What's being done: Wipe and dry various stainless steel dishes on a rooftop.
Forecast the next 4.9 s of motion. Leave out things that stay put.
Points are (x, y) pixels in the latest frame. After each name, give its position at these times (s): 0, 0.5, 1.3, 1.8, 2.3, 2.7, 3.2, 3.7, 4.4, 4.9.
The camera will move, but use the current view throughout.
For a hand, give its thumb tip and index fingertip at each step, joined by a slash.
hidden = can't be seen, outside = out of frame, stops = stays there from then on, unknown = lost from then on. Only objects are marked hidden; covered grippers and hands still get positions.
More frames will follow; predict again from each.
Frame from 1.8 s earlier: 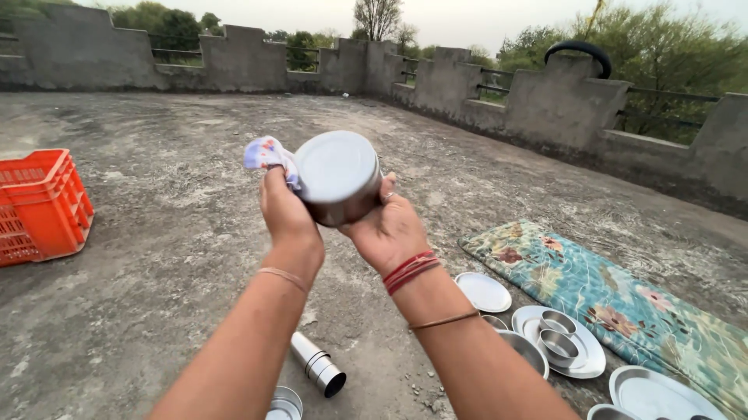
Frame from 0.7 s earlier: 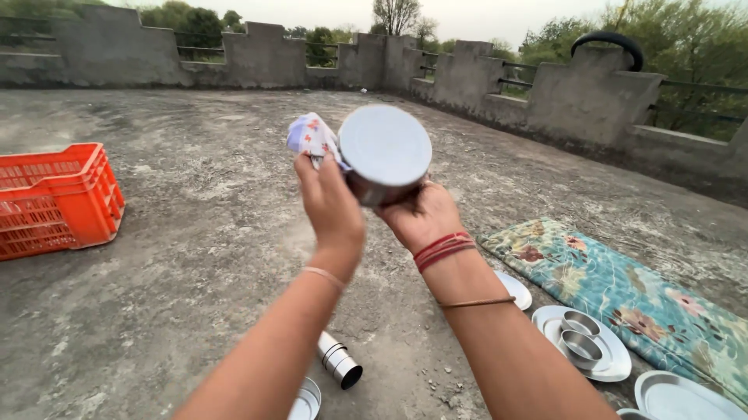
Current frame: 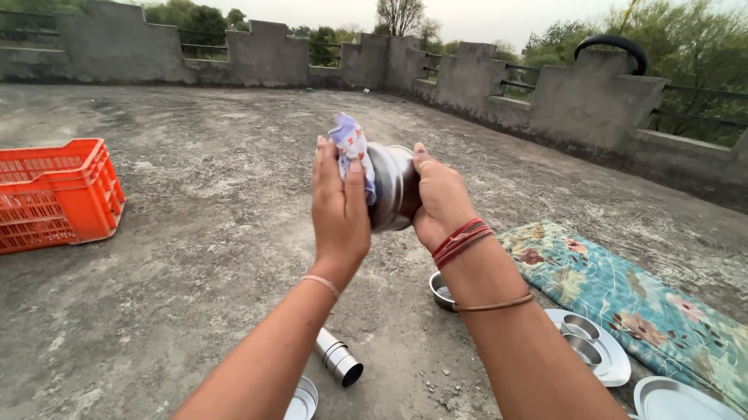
purple and white floral cloth: (351, 146) (370, 133) (354, 165) (330, 171) (368, 131) (377, 165) (318, 163) (367, 164) (326, 283) (355, 157)
deep round steel container: (390, 187) (389, 212) (390, 202) (367, 123) (382, 185) (392, 228) (368, 202) (385, 209) (366, 219) (383, 205)
left hand: (355, 167)/(332, 140) (368, 148)/(360, 128) (344, 161)/(359, 172) (375, 184)/(339, 159) (385, 179)/(370, 129) (382, 165)/(373, 172) (327, 153)/(330, 166) (362, 157)/(374, 156) (342, 224)/(342, 217) (372, 211)/(384, 187)
right hand: (421, 145)/(400, 148) (407, 161)/(390, 169) (401, 142)/(400, 172) (388, 132)/(372, 124) (386, 131)/(356, 144) (392, 140)/(387, 174) (369, 153)/(377, 147) (399, 157)/(362, 177) (368, 167)/(353, 207) (394, 152)/(356, 194)

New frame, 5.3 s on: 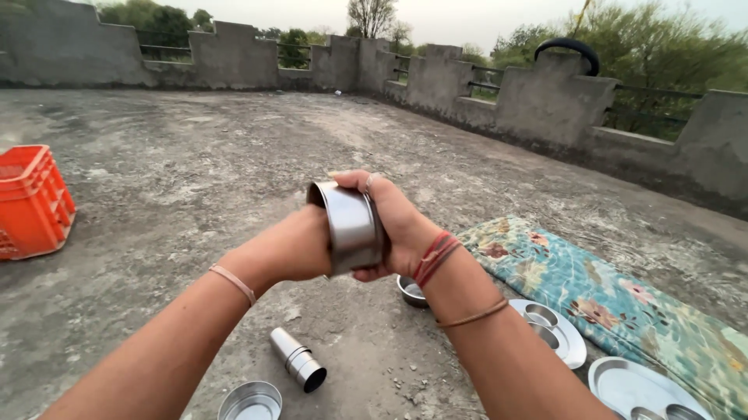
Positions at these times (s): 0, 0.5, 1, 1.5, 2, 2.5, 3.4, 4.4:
purple and white floral cloth: (335, 160) (356, 170) (429, 137) (657, 257) outside outside outside outside
deep round steel container: (348, 228) (386, 204) (441, 174) (562, 178) outside outside outside outside
left hand: (337, 255)/(348, 236) (346, 224)/(377, 186) (420, 204)/(447, 159) (543, 198)/(539, 206) outside outside outside outside
right hand: (342, 172)/(330, 210) (397, 154)/(359, 192) (455, 116)/(411, 159) (612, 118)/(540, 177) outside outside outside outside

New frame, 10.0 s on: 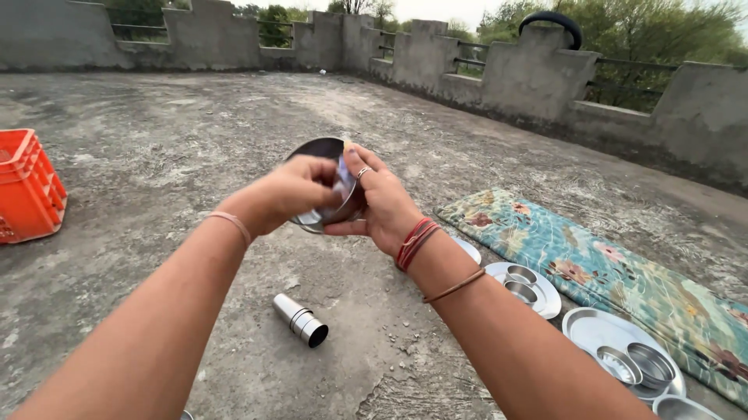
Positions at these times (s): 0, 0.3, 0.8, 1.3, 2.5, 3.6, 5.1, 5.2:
purple and white floral cloth: (344, 175) (337, 163) (343, 200) (323, 152) (347, 151) (334, 178) (352, 210) (353, 209)
round steel tiffin container with ringed base: (324, 186) (331, 194) (333, 188) (313, 188) (329, 180) (339, 190) (343, 196) (346, 197)
left hand: (338, 200)/(344, 196) (330, 180)/(345, 163) (346, 189)/(336, 207) (336, 170)/(337, 173) (361, 167)/(371, 152) (319, 223)/(313, 218) (345, 225)/(344, 226) (331, 217)/(332, 210)
right hand: (351, 152)/(345, 147) (347, 157)/(337, 153) (353, 156)/(356, 147) (344, 161)/(341, 151) (361, 151)/(355, 140) (361, 166)/(362, 148) (368, 163)/(363, 154) (361, 165)/(358, 155)

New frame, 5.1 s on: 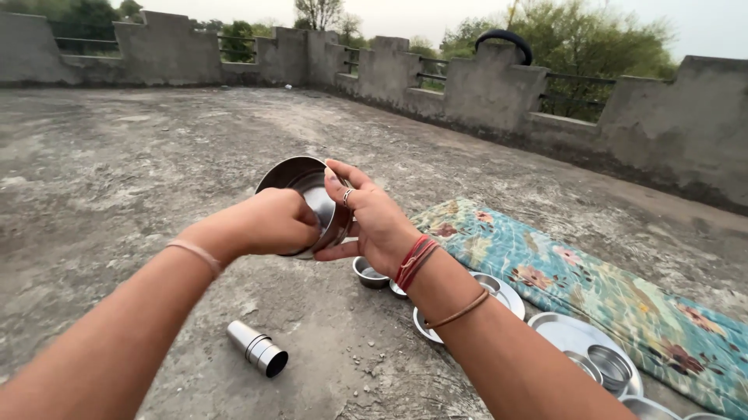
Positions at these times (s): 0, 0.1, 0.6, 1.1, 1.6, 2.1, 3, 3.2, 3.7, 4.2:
purple and white floral cloth: (318, 222) (319, 221) (322, 216) (295, 215) (295, 174) (291, 249) (305, 182) (334, 181) (270, 165) (290, 211)
round steel tiffin container with ringed base: (305, 207) (309, 208) (309, 201) (301, 204) (291, 207) (309, 204) (327, 233) (302, 202) (312, 208) (286, 153)
left hand: (311, 236)/(311, 238) (296, 229)/(298, 222) (314, 232)/(314, 220) (282, 229)/(283, 205) (310, 180)/(323, 187) (277, 259)/(293, 239) (297, 198)/(299, 176) (350, 225)/(359, 191) (261, 160)/(284, 169) (274, 179)/(300, 168)
right hand: (330, 173)/(326, 165) (323, 176)/(321, 166) (331, 179)/(334, 163) (313, 185)/(320, 163) (318, 176)/(315, 161) (333, 178)/(337, 170) (339, 189)/(331, 213) (352, 185)/(329, 191) (346, 176)/(333, 196) (296, 196)/(293, 184)

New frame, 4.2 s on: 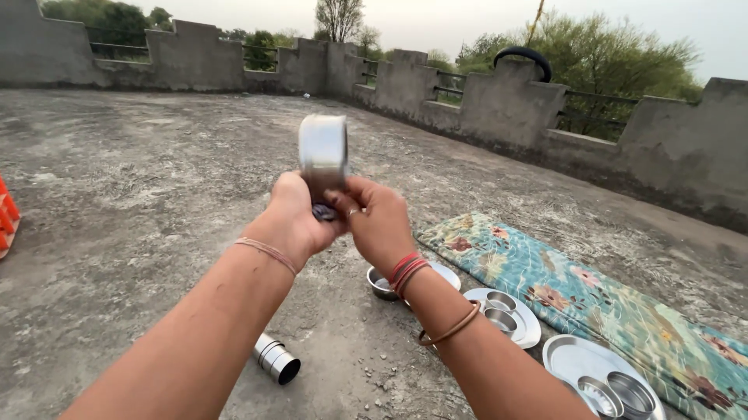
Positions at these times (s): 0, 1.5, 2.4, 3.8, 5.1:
purple and white floral cloth: (323, 211) (281, 162) (384, 178) (346, 128) (289, 73)
round steel tiffin container with ringed base: (324, 155) (337, 196) (355, 226) (355, 191) (359, 103)
left hand: (309, 180)/(334, 171) (277, 170)/(272, 174) (352, 151)/(351, 179) (341, 149)/(316, 117) (262, 84)/(309, 59)
right hand: (333, 196)/(329, 185) (391, 162)/(382, 186) (374, 189)/(368, 184) (385, 146)/(370, 160) (457, 81)/(407, 101)

